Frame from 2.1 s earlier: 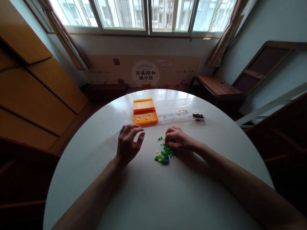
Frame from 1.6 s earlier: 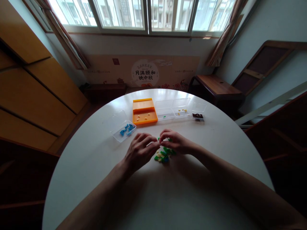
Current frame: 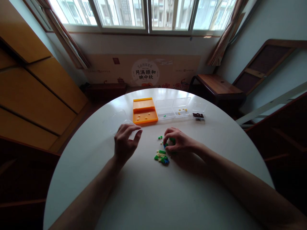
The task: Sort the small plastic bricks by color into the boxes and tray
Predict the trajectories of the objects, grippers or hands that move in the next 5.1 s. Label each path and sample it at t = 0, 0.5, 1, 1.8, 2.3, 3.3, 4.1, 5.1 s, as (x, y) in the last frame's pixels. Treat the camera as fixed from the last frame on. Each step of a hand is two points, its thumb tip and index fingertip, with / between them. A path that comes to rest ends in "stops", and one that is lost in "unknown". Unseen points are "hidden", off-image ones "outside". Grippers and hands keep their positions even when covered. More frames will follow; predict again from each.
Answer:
pile of small plastic bricks: (163, 155) (163, 155) (164, 154) (167, 147) (168, 144) stops
small blue brick: (165, 146) (161, 144) (141, 129) hidden hidden hidden hidden hidden
left hand: (140, 131)/(141, 130) (159, 147)/(160, 147) (141, 130)/(140, 130) (127, 126)/(125, 126) (129, 125)/(127, 125) (150, 137)/(150, 138) (153, 143)/(153, 145) (155, 148)/(157, 146)
right hand: (167, 148)/(165, 147) (161, 147)/(160, 146) (160, 171)/(155, 159) (160, 144)/(161, 146) (164, 169)/(165, 166) (165, 161)/(164, 165) (164, 138)/(164, 139) (163, 120)/(161, 120)

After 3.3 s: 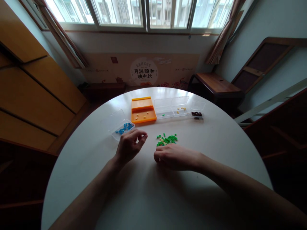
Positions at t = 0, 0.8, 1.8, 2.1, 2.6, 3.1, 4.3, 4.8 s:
left hand: (146, 136)/(146, 137) (149, 142)/(149, 144) (151, 147)/(153, 146) (152, 147)/(157, 139) (151, 145)/(158, 137) (155, 145)/(161, 143) (156, 144)/(158, 143) (141, 125)/(140, 124)
right hand: (161, 160)/(160, 164) (160, 137)/(160, 138) (159, 119)/(158, 119) (169, 130)/(165, 129) (165, 134)/(161, 134) (166, 134)/(163, 134) stops

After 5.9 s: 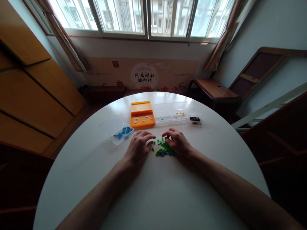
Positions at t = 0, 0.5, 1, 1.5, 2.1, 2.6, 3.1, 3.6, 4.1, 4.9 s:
small cream brick: hidden hidden hidden hidden (156, 139) (140, 123) hidden hidden hidden hidden
small cream brick: hidden hidden hidden hidden hidden hidden hidden hidden (160, 136) (143, 119)
left hand: (152, 141)/(156, 139) (157, 142)/(158, 144) (151, 138)/(152, 139) (152, 138)/(153, 139) (155, 139)/(154, 140) (139, 121)/(139, 122) (142, 123)/(143, 123) (144, 127)/(145, 128) (158, 138)/(158, 138) (142, 119)/(143, 117)
right hand: (167, 139)/(162, 138) (165, 141)/(162, 141) (159, 144)/(158, 144) (159, 142)/(158, 143) (162, 137)/(159, 138) (163, 140)/(159, 140) (160, 147)/(158, 147) (159, 148)/(158, 148) (161, 135)/(161, 138) (164, 136)/(162, 135)

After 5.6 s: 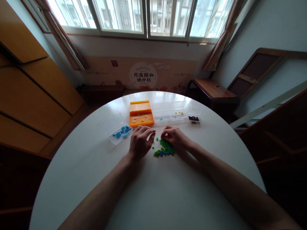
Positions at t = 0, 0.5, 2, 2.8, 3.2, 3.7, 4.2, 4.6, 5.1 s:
small green brick: (157, 139) (157, 139) (153, 134) (164, 114) hidden hidden hidden hidden hidden
small green brick: hidden hidden (152, 145) (150, 135) (150, 131) (148, 129) (163, 116) (163, 116) hidden
left hand: (154, 133)/(155, 133) (155, 135)/(156, 135) (153, 134)/(151, 135) (153, 140)/(156, 140) (149, 132)/(150, 132) (148, 130)/(149, 130) (147, 129)/(148, 130) (148, 132)/(149, 132) (150, 143)/(151, 146)
right hand: (163, 137)/(161, 139) (164, 131)/(164, 133) (154, 134)/(152, 136) (165, 114)/(164, 115) (156, 128)/(154, 127) (150, 130)/(149, 131) (164, 116)/(163, 116) (169, 114)/(168, 112) (164, 120)/(162, 120)

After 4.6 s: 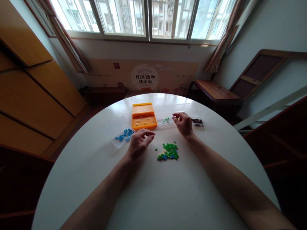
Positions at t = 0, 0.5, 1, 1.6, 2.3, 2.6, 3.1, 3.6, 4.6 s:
small green brick: (156, 149) (156, 149) (155, 137) (170, 119) hidden hidden hidden hidden hidden
small green brick: hidden hidden hidden hidden hidden (163, 147) (159, 139) (156, 133) hidden
left hand: (153, 136)/(154, 136) (156, 148)/(157, 151) (153, 138)/(154, 138) (155, 140)/(154, 141) (164, 150)/(167, 148) (164, 148)/(164, 147) (159, 138)/(159, 139) (157, 133)/(156, 134) (160, 146)/(170, 144)
right hand: (174, 117)/(172, 116) (170, 124)/(167, 124) (157, 138)/(156, 139) (170, 119)/(169, 120) (172, 121)/(170, 122) (171, 123)/(169, 123) (166, 128)/(163, 127) (158, 135)/(157, 135) (177, 119)/(175, 117)

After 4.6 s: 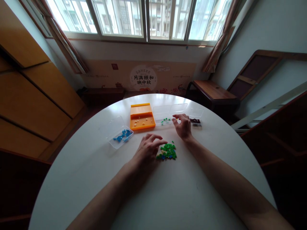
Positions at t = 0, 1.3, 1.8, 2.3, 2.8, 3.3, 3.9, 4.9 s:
small green brick: hidden (157, 138) (155, 135) (156, 131) hidden hidden hidden hidden
small green brick: hidden hidden hidden hidden hidden hidden (161, 148) (151, 131)
left hand: (157, 146)/(167, 144) (156, 139)/(157, 140) (153, 136)/(153, 137) (153, 137)/(151, 138) (157, 140)/(156, 140) (160, 150)/(169, 146) (160, 146)/(161, 148) (152, 132)/(152, 132)
right hand: (174, 119)/(173, 117) (165, 126)/(163, 126) (157, 136)/(155, 136) (158, 131)/(157, 133) (172, 116)/(170, 115) (173, 119)/(170, 119) (171, 121)/(168, 121) (153, 133)/(152, 134)

